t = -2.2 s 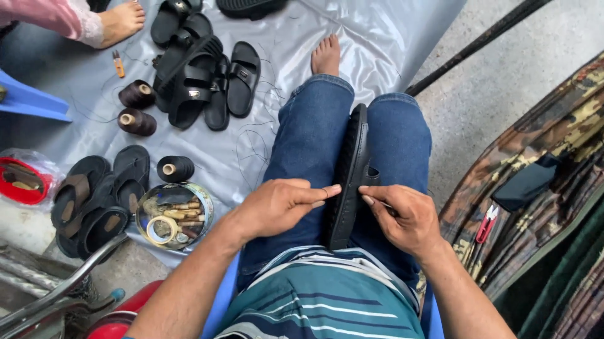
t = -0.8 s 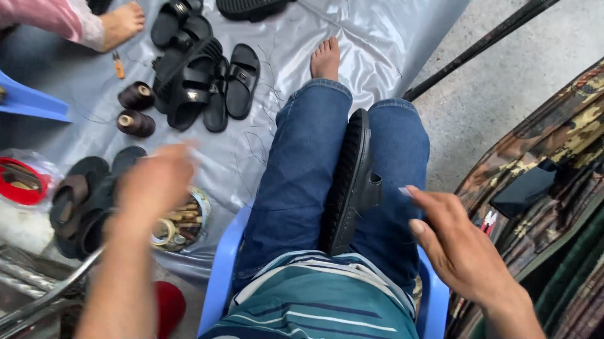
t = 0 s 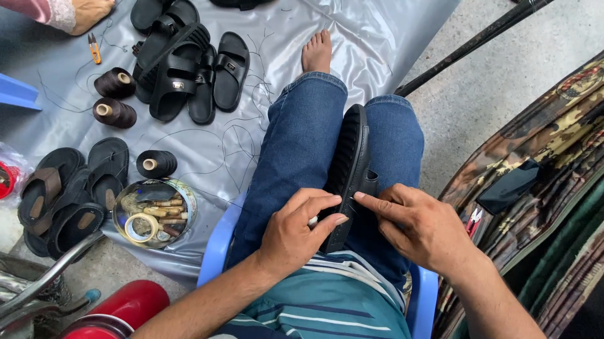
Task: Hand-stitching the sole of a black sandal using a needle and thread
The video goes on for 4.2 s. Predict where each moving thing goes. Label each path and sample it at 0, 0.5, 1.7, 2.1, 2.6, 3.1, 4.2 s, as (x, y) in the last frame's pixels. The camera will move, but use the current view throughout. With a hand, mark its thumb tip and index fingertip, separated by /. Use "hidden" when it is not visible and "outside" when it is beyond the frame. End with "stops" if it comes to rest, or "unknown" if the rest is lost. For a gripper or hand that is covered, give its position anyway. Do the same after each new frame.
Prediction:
wooden-handled stitching awl: (376, 209) (370, 209) (385, 207) (378, 207) (413, 224) (404, 215) hidden
left hand: (341, 218)/(339, 199) (340, 218)/(344, 200) (337, 216)/(372, 188) (341, 210)/(369, 182) (360, 211)/(363, 201) (357, 207)/(361, 205) (347, 236)/(347, 234)
right hand: (382, 217)/(356, 193) (375, 216)/(354, 198) (374, 219)/(364, 200) (375, 222)/(356, 197) (415, 234)/(388, 198) (377, 209)/(371, 202) (510, 193)/(495, 207)

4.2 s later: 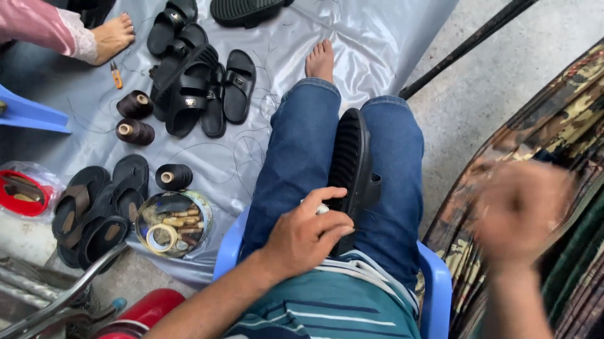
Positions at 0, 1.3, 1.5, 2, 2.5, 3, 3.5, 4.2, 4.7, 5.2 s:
wooden-handled stitching awl: hidden hidden hidden (285, 90) (285, 84) (291, 89) (312, 95) (343, 181) (400, 197) (385, 199)
dark stitching thread: (368, 209) (402, 195) (420, 148) hidden hidden hidden hidden (380, 195) hidden hidden
cigarette: hidden hidden hidden hidden hidden (441, 107) (453, 151) hidden hidden hidden
left hand: (347, 228)/(347, 227) (235, 149)/(230, 151) (355, 208)/(348, 157) (305, 107)/(298, 86) (306, 98)/(294, 85) (310, 101)/(298, 85) (328, 109)/(320, 89) (353, 204)/(352, 183) (355, 217)/(349, 186) (352, 216)/(347, 191)
right hand: (509, 176)/(495, 191) (438, 186)/(429, 153) (409, 166)/(396, 135) (485, 195)/(505, 160) unknown

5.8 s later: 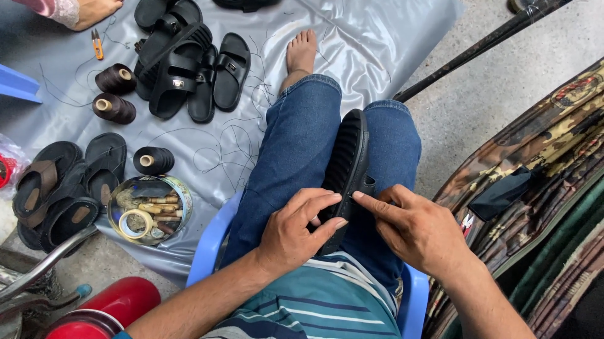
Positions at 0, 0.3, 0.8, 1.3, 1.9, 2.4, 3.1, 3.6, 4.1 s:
wooden-handled stitching awl: (374, 209) (370, 209) (369, 203) (370, 202) (368, 202) (367, 202) (420, 221) (368, 220) (394, 209)
dark stitching thread: hidden hidden hidden hidden hidden hidden (373, 205) (349, 211) (353, 199)
left hand: (341, 221)/(339, 198) (343, 217)/(341, 198) (338, 215)/(341, 196) (312, 210)/(318, 201) (332, 206)/(341, 186) (338, 202)/(362, 174) (361, 204)/(363, 200) (340, 214)/(346, 212) (326, 217)/(336, 183)
right hand: (380, 219)/(356, 191) (370, 226)/(357, 191) (367, 207)/(355, 195) (367, 209)/(358, 191) (365, 211)/(355, 189) (369, 211)/(350, 188) (403, 220)/(389, 177) (357, 213)/(360, 208) (390, 207)/(389, 187)

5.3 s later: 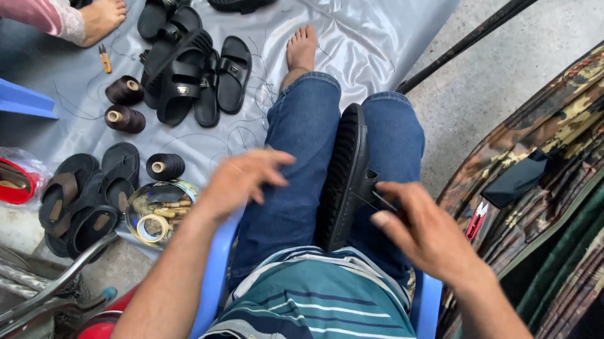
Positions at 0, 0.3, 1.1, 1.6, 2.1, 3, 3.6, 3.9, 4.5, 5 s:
wooden-handled stitching awl: (396, 211) (385, 202) (381, 198) (379, 198) (377, 195) (374, 196) (385, 200) (382, 199) (379, 200) (371, 195)
dark stitching thread: (364, 201) hidden hidden hidden hidden (339, 182) (343, 194) (342, 198) (346, 199) (344, 195)
left hand: (280, 169)/(290, 180) (323, 190)/(325, 170) (346, 206)/(341, 190) (347, 204)/(344, 188) (346, 204)/(348, 190) (337, 191)/(342, 177) (335, 205)/(341, 178) (339, 206)/(336, 189) (345, 205)/(343, 197) (339, 204)/(328, 186)
right hand: (377, 219)/(376, 190) (389, 211)/(364, 186) (386, 204)/(359, 183) (385, 208)/(360, 183) (371, 198)/(357, 185) (374, 201)/(360, 185) (393, 209)/(364, 190) (388, 204)/(360, 187) (389, 211)/(359, 188) (367, 197)/(359, 190)

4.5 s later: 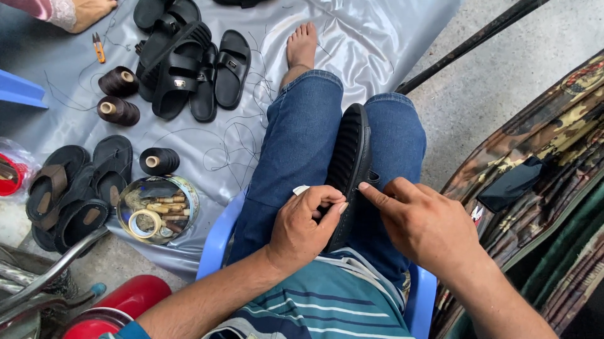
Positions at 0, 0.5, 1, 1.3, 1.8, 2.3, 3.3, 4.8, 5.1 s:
wooden-handled stitching awl: (378, 201) (371, 196) (375, 194) (373, 194) (381, 200) (410, 216) (396, 197) (381, 195) (382, 193)
dark stitching thread: (346, 200) (344, 195) (333, 180) (339, 181) (359, 192) (380, 204) hidden hidden hidden
left hand: (344, 205)/(343, 197) (338, 204)/(328, 186) (321, 180)/(309, 173) (331, 188)/(319, 182) (324, 196)/(362, 175) (368, 205)/(377, 185) (320, 214)/(342, 199) (346, 205)/(345, 182) (345, 199)/(346, 182)
right hand: (389, 212)/(359, 188) (367, 198)/(359, 190) (367, 201)/(364, 193) (368, 199)/(362, 190) (387, 211)/(366, 187) (410, 231)/(390, 179) (422, 182)/(420, 172) (384, 199)/(360, 182) (384, 199)/(358, 181)

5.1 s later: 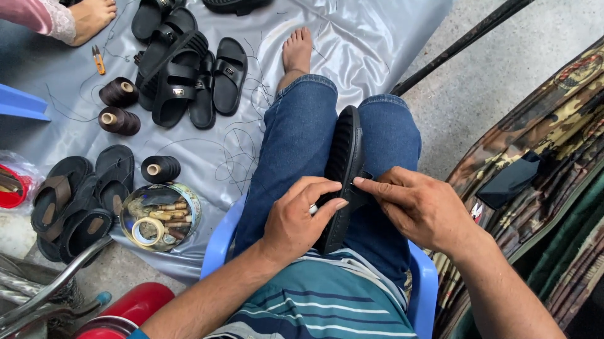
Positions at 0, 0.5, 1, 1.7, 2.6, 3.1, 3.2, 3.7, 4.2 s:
black slide sandal: (343, 176) (344, 175) (341, 171) (332, 188) (334, 185) (332, 191) (332, 190) (336, 183) (336, 181)
wooden-handled stitching awl: (377, 193) (373, 195) (369, 192) (353, 205) (355, 199) (409, 205) (406, 206) (401, 223) (361, 213)
dark stitching thread: hidden hidden hidden hidden (322, 189) (336, 195) (339, 196) (354, 203) (340, 208)
left hand: (341, 201)/(342, 184) (342, 201)/(346, 186) (341, 200)/(341, 186) (332, 235)/(325, 206) (315, 197)/(312, 179) (307, 196)/(344, 174) (313, 198)/(345, 176) (341, 202)/(344, 196) (330, 229)/(330, 226)
right hand: (380, 199)/(354, 183) (380, 208)/(353, 185) (363, 191)/(352, 182) (346, 210)/(344, 199) (352, 207)/(342, 195) (394, 224)/(368, 187) (397, 224)/(374, 185) (375, 234)/(367, 183) (352, 214)/(352, 197)

